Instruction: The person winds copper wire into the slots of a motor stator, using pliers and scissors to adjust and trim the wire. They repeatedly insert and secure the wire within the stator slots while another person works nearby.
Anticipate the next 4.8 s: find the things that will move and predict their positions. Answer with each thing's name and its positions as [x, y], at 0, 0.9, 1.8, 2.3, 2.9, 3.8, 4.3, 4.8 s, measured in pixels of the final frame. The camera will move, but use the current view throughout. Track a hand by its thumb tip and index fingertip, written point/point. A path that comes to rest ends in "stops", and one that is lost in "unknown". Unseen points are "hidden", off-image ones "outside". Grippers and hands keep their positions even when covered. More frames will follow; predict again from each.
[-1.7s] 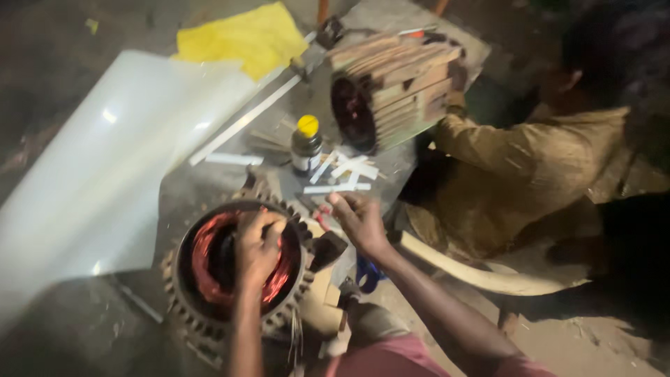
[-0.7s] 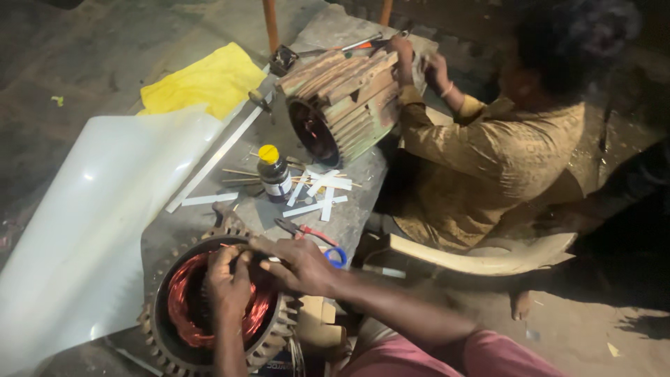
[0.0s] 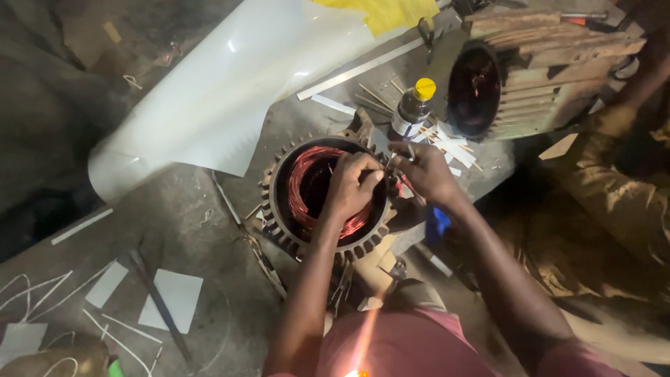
blue-handled scissors: [423, 195] [440, 208] [426, 224] [450, 185] [470, 168] [446, 177] [451, 180] [456, 183]
copper wire lead ends: [383, 168] [391, 165] [391, 169] [394, 168] [392, 162] [398, 165] stops
left hand: [380, 172]/[375, 170] [386, 165]/[379, 164] [385, 166]/[380, 164] [387, 167]/[382, 165] [386, 166]/[384, 162] [382, 170]/[391, 163] stops
right hand: [395, 162]/[392, 148] [422, 193]/[417, 166] [415, 176]/[415, 172] [436, 164]/[432, 158] [424, 178]/[433, 164] [423, 188]/[406, 163] [408, 194]/[411, 148] [428, 173]/[435, 153]

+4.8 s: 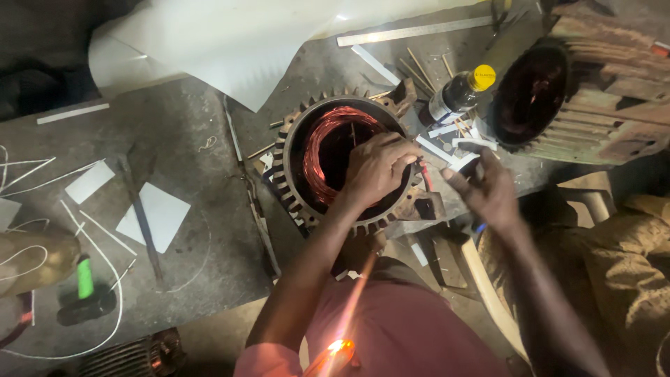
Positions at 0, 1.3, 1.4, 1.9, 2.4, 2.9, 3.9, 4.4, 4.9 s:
blue-handled scissors: [471, 194] [460, 154] [481, 151] [530, 140] [465, 181] [497, 163] [499, 90] [484, 122] [453, 167]
right hand: [447, 176]/[461, 156] [425, 169]/[441, 149] [432, 173]/[449, 157] [489, 170]/[488, 138] [435, 192]/[419, 162] [446, 162]/[449, 134] [445, 151]/[456, 123] [443, 158]/[447, 126] [434, 171]/[430, 147]

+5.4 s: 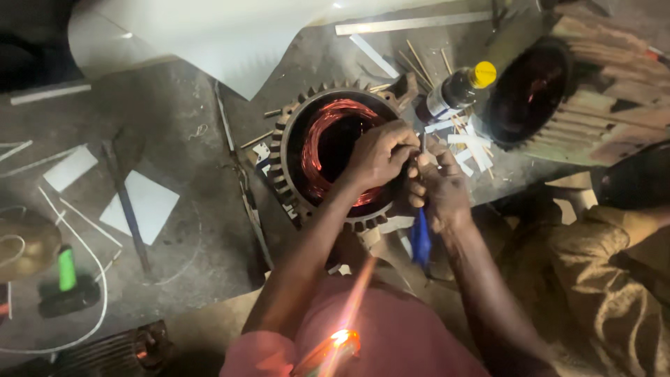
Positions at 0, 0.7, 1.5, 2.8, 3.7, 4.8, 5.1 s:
blue-handled scissors: [422, 204] [461, 210] [487, 158] [442, 191] [443, 211] [470, 184] [470, 166]
right hand: [426, 166]/[428, 153] [451, 172]/[451, 166] [441, 162]/[443, 153] [431, 161]/[428, 138] [435, 168]/[436, 156] [443, 192]/[443, 142] [429, 179]/[415, 145]

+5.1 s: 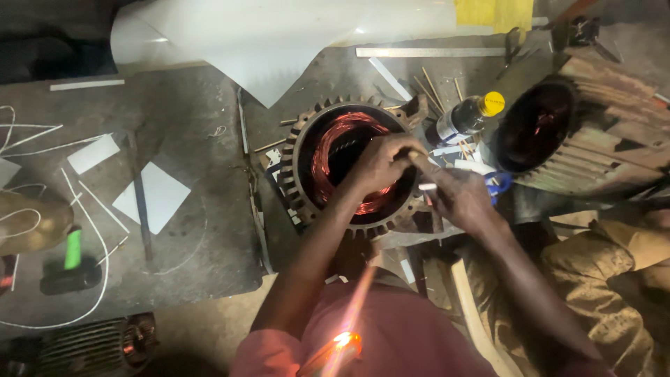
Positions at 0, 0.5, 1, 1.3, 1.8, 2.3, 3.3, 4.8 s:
blue-handled scissors: [468, 185] [458, 200] [475, 156] [534, 101] [495, 218] [469, 239] [471, 166] [466, 239]
copper wire lead ends: [424, 157] [428, 161] [430, 162] [432, 160] [434, 159] [439, 160] [428, 159] [423, 167]
right hand: [427, 195]/[416, 159] [441, 167]/[448, 158] [433, 182]/[452, 162] [472, 111]/[492, 116] [472, 189]/[466, 173] [471, 209]/[485, 177] [436, 174]/[453, 170] [473, 185]/[473, 178]

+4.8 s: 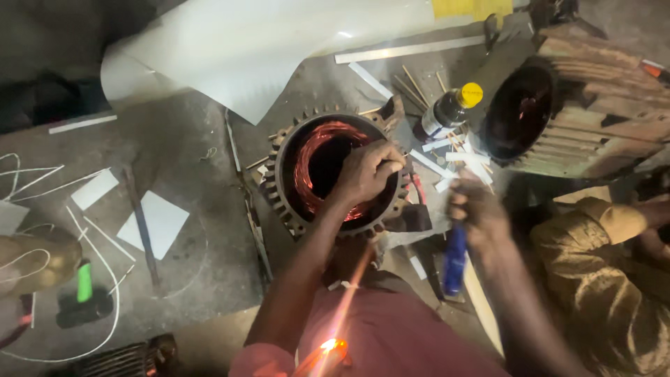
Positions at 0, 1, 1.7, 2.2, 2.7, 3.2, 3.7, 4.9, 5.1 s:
blue-handled scissors: [457, 230] [447, 147] [444, 197] [454, 205] [443, 215] stops
copper wire lead ends: [406, 164] [398, 159] [411, 144] [411, 144] [412, 158] [374, 175] [395, 185] [401, 202] [399, 199]
left hand: [398, 163]/[397, 160] [396, 161]/[398, 156] [391, 138]/[390, 133] [382, 136]/[379, 129] [344, 158]/[336, 141] [353, 198]/[353, 190] [379, 197]/[380, 189] [393, 192]/[394, 192] [392, 191]/[392, 192]
right hand: [456, 177]/[455, 170] [411, 181]/[424, 159] [419, 167]/[417, 161] [429, 171]/[430, 160] [423, 167]/[420, 158] [385, 159]/[397, 154] [406, 198]/[412, 197] [406, 202]/[399, 210] [409, 198]/[407, 202]

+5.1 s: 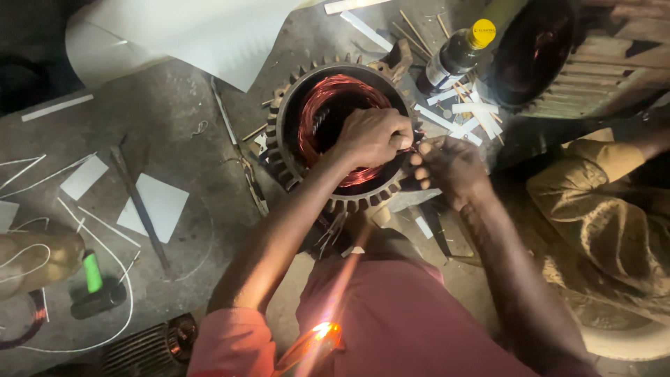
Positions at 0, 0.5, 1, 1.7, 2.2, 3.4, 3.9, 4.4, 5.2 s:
copper wire lead ends: [411, 149] [416, 140] [420, 137] [421, 142] [421, 144] [424, 140] [424, 141] [423, 141] [426, 136]
left hand: [404, 140]/[404, 141] [412, 140]/[411, 135] [413, 141]/[413, 137] [413, 140]/[409, 138] [409, 140]/[409, 136] [406, 136]/[408, 135] [408, 136]/[407, 133] [409, 136]/[408, 132] [411, 157]/[406, 121]
right hand: [423, 145]/[420, 150] [423, 137]/[421, 140] [431, 128]/[428, 137] [442, 149]/[425, 134] [432, 146]/[430, 138] [444, 141]/[442, 148] [442, 152]/[446, 142] [438, 162]/[455, 137] [442, 162]/[443, 145]

